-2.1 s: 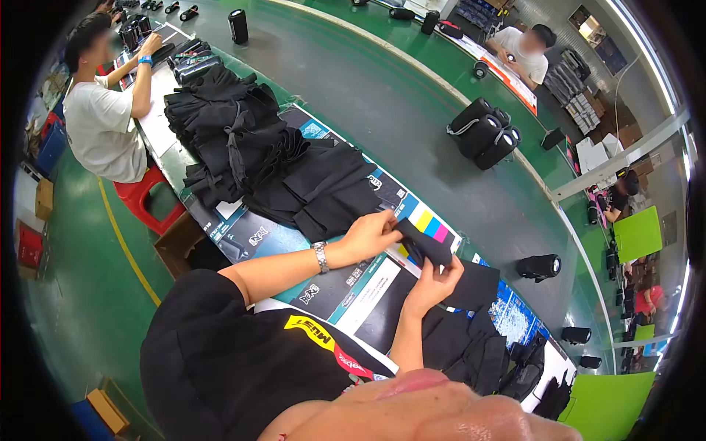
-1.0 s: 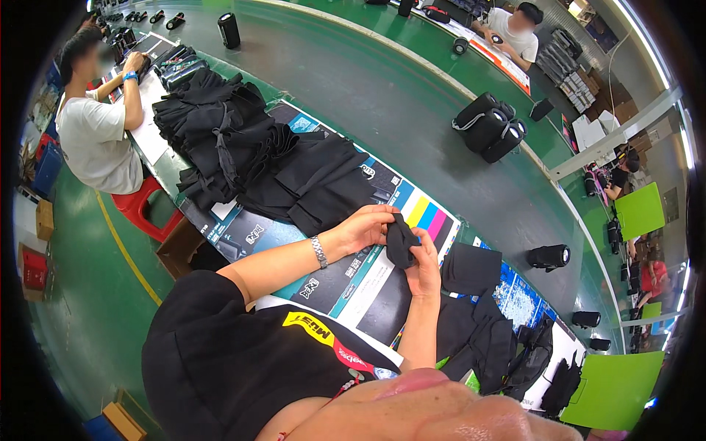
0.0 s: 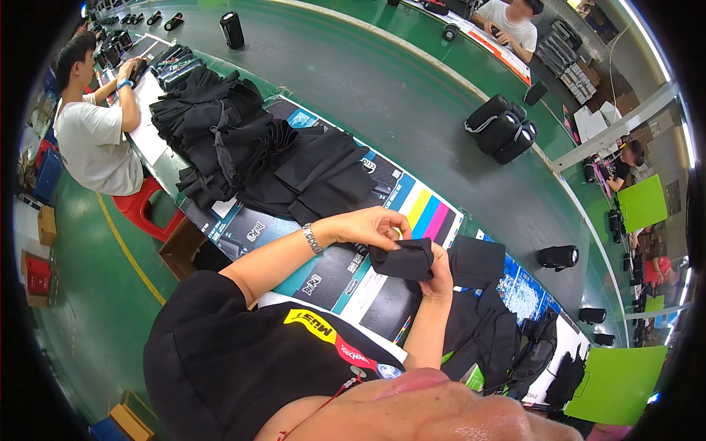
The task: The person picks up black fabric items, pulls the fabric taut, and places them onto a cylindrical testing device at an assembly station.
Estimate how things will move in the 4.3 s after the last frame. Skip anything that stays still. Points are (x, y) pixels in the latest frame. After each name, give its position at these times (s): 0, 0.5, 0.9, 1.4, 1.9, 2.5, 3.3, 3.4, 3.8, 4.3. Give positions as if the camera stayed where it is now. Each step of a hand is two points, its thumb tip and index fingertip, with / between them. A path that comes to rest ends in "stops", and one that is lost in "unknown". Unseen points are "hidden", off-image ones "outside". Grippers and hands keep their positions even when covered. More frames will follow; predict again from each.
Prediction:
black fabric sleeve: (403, 259) (386, 267) (385, 285) (383, 286) (386, 288) hidden hidden hidden hidden hidden
loose stack of black fabric sleeves: (314, 174) (314, 174) (314, 174) (314, 174) (314, 174) (326, 177) (292, 173) (292, 174) (307, 191) (305, 200)
left hand: (396, 251)/(407, 243) (396, 239)/(393, 253) (371, 284)/(375, 286) (369, 294)/(361, 289) (377, 296)/(348, 280) (327, 175)/(319, 135) (280, 168)/(298, 148) (279, 171)/(299, 148) (294, 203)/(320, 158) (271, 185)/(311, 188)
right hand: (424, 253)/(413, 248) (402, 268)/(398, 264) (435, 276)/(409, 268) (421, 273)/(404, 281) (418, 272)/(400, 269) (440, 222)/(422, 224) (437, 221)/(420, 223) stops

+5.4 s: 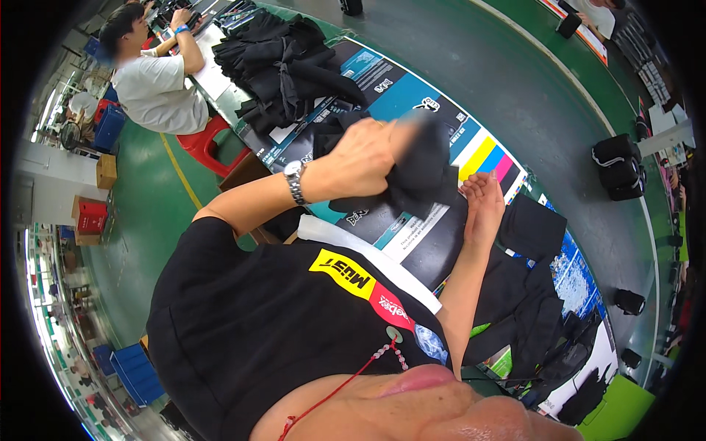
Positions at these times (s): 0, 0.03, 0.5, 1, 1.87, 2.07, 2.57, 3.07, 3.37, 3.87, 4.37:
loose stack of black fabric sleeves: (399, 163) (397, 158) (330, 110) (330, 103) (327, 114) stops
black fabric sleeve: hidden hidden hidden hidden (309, 25) (314, 85) hidden hidden hidden hidden hidden
black fabric sleeve: hidden hidden hidden hidden hidden hidden (490, 269) (490, 269) (490, 265) (485, 250) (357, 117)
left hand: (379, 160)/(411, 124) (373, 153)/(404, 116) (335, 125)/(328, 66) (363, 142)/(363, 88) (295, 15)/(292, 17) (307, 62)/(299, 61) (330, 56)/(328, 40) (457, 227)/(469, 222) (480, 297)/(507, 296) (510, 236)/(498, 230) (366, 116)/(362, 94)

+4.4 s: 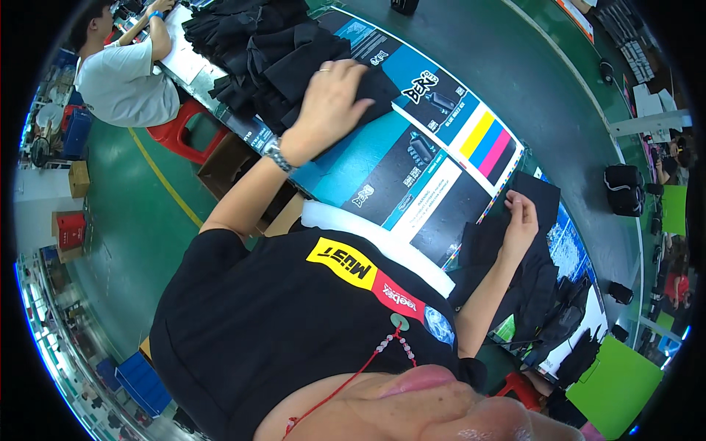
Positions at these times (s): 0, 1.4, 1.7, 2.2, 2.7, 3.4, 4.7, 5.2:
black fabric sleeve: hidden (397, 174) (393, 158) (444, 30) (460, 2) (466, 16) (521, 48) (535, 67)
black fabric sleeve: hidden hidden (457, 143) (487, 56) (480, 39) (479, 59) (490, 90) (533, 95)
black cylindrical speaker: (404, 4) (404, 4) (404, 4) (404, 4) (404, 4) (464, 17) (528, 29) (546, 73)
left hand: (368, 93)/(364, 69) (411, 127)/(421, 141) (421, 114)/(438, 132) (440, 15)/(445, 19) outside (470, 4)/(473, 13) outside/(503, 10) (525, 42)/(527, 46)
right hand: (519, 196)/(513, 193) (436, 145)/(418, 145) (434, 155)/(422, 146) (474, 31)/(475, 35) (483, 9)/(484, 12) (482, 29)/(479, 32) (523, 55)/(509, 56) (525, 71)/(544, 74)

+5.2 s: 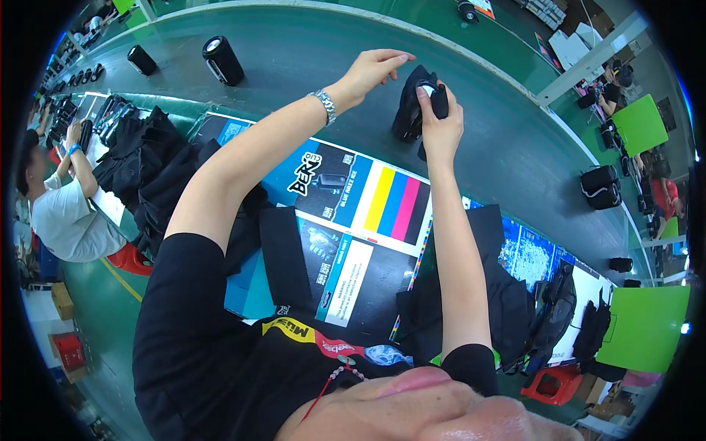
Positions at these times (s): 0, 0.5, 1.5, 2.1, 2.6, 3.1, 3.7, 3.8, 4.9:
black fabric sleeve: (414, 94) (430, 113) (458, 109) (455, 145) (519, 196) stops
black fabric sleeve: (435, 116) (443, 129) (485, 99) (478, 124) (427, 171) (336, 174) (382, 192) (377, 193) (317, 229)
black cylindrical speaker: (416, 108) (442, 126) (453, 128) (460, 137) (522, 193) stops
left hand: (406, 60)/(412, 60) (439, 89)/(425, 96) (444, 65)/(454, 85) (437, 99)/(441, 114) (420, 167)/(421, 148) (332, 165)/(334, 157) (365, 170)/(368, 168) (364, 169)/(371, 170) (322, 207)/(325, 196)
right hand: (416, 93)/(442, 84) (427, 108)/(445, 110) (474, 87)/(464, 92) (473, 114)/(469, 125) (460, 145)/(437, 142) (348, 186)/(346, 173) (376, 188)/(371, 184) (385, 187)/(379, 181) (335, 223)/(332, 206)

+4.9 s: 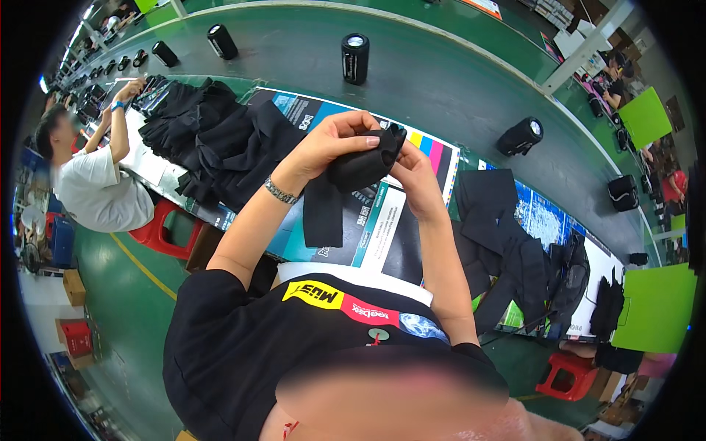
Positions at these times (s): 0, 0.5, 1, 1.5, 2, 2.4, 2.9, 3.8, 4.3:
black fabric sleeve: (366, 161) (361, 161) (376, 88) (393, 60) (395, 70) (403, 92) (409, 91) (429, 75) (431, 90)
black cylindrical speaker: (354, 58) (354, 58) (354, 58) (354, 58) (354, 58) (398, 69) (406, 73) (444, 70) (437, 85)
left hand: (374, 138)/(375, 133) (354, 135)/(359, 136) (361, 67)/(366, 67) (378, 45)/(379, 48) (402, 43)/(402, 54) (399, 74)/(402, 77) (394, 81)/(397, 78) (404, 58)/(402, 62) (448, 64)/(444, 64)
right hand: (381, 156)/(377, 145) (380, 160)/(367, 155) (395, 73)/(395, 74) (410, 53)/(408, 53) (414, 70)/(411, 71) (424, 84)/(421, 85) (426, 92)/(424, 91) (432, 72)/(438, 70) (426, 80)/(446, 79)

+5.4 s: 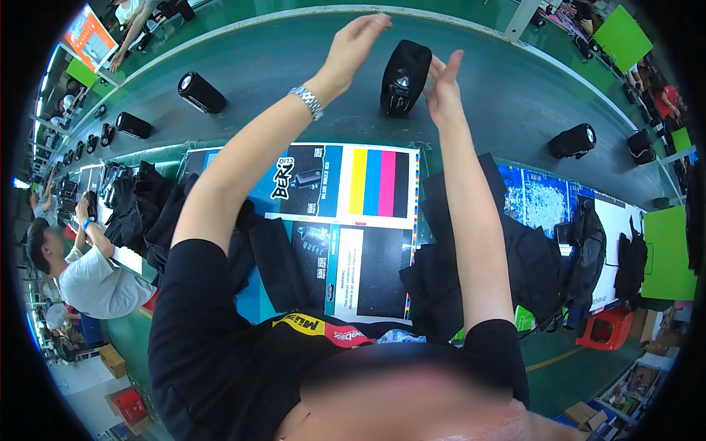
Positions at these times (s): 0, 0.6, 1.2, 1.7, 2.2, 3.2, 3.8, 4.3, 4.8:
black fabric sleeve: (406, 71) (413, 93) (464, 116) stops
black fabric sleeve: (280, 266) (280, 266) (281, 278) (279, 234) (329, 206) (296, 287) (279, 262) (260, 82) (284, 59)
black cylindrical speaker: (403, 84) (414, 87) (466, 113) stops
left hand: (378, 24)/(389, 27) (388, 56)/(405, 71) (305, 241)/(300, 213) (263, 201)/(268, 197) (320, 219)/(318, 206) (290, 265)/(291, 271) (254, 219)/(279, 224) (246, 66)/(248, 64) (271, 52)/(276, 55)
right hand: (443, 53)/(415, 55) (431, 69)/(423, 69) (443, 115)/(436, 114) (309, 224)/(296, 207) (336, 198)/(330, 192) (300, 276)/(303, 253) (298, 234)/(296, 224) (278, 60)/(285, 59) (307, 42)/(309, 46)

